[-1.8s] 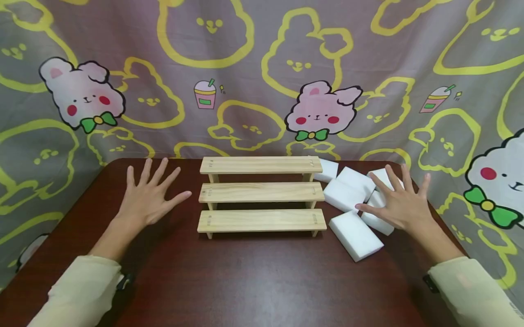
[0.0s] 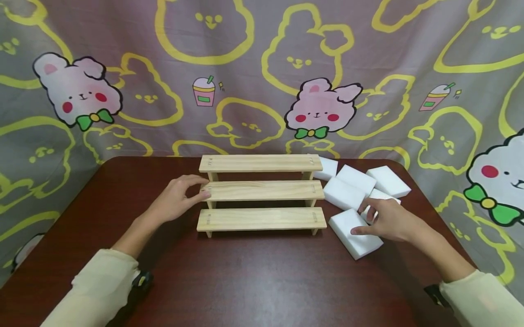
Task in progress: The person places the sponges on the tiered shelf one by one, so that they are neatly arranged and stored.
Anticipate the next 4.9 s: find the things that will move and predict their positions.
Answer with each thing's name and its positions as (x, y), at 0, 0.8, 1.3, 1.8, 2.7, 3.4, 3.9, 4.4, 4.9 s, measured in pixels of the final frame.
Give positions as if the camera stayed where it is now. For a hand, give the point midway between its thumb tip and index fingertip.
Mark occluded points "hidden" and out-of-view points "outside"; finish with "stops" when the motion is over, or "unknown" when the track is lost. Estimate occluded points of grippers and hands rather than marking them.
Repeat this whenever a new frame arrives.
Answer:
white rectangular sponge: (355, 233) (349, 229) (353, 227) (362, 203) (355, 175) (333, 167) (314, 159) (296, 156) (291, 155)
right hand: (355, 225) (347, 229) (355, 226) (363, 204) (359, 176) (337, 167) (317, 160) (299, 157) (294, 157)

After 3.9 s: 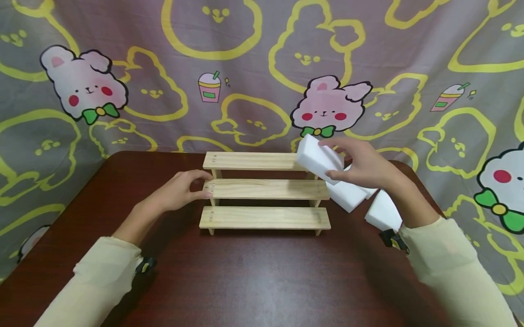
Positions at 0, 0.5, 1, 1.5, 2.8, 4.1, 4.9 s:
white rectangular sponge: (320, 159) (302, 155) (297, 154) (289, 152) (252, 152) (238, 151) (238, 153)
right hand: (323, 160) (305, 157) (300, 156) (292, 153) (255, 156) (239, 154) (238, 157)

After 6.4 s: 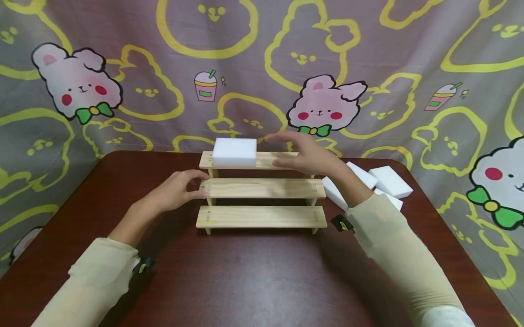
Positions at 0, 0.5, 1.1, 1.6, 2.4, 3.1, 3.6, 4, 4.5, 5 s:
white rectangular sponge: (389, 202) (389, 202) (389, 202) (389, 202) (383, 211) (379, 213) (373, 217) (374, 218) (375, 207) (373, 188)
right hand: (269, 153) (303, 153) (336, 163) (357, 177) (386, 199) (384, 205) (382, 213) (384, 218) (385, 208) (381, 191)

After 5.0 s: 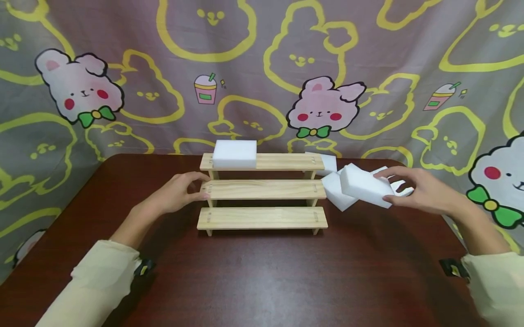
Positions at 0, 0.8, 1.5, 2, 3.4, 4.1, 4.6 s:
white rectangular sponge: (368, 186) (343, 167) (310, 156) (299, 152) (287, 154) stops
right hand: (381, 191) (355, 170) (321, 160) (309, 156) (296, 157) stops

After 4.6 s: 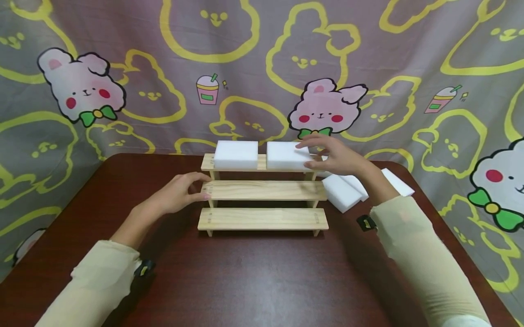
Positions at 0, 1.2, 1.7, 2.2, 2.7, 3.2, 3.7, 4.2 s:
right hand: (301, 157) (342, 174) (344, 190) (344, 193) (345, 197) (347, 204) (355, 199) (359, 192)

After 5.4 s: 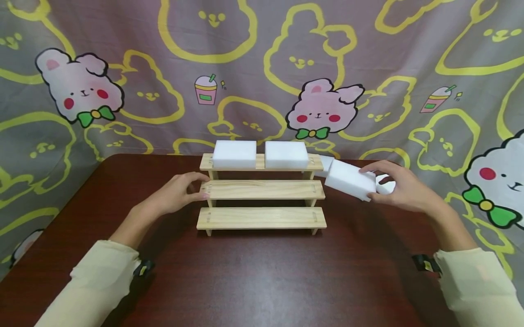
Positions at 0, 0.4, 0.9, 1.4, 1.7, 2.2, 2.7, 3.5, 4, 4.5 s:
white rectangular sponge: (350, 180) (346, 183) (344, 187) (330, 192) (323, 194) (309, 195) (301, 194) (288, 195) (281, 195) (269, 195)
right hand: (364, 185) (360, 188) (358, 192) (344, 197) (336, 197) (323, 199) (316, 198) (302, 200) (294, 199) (282, 199)

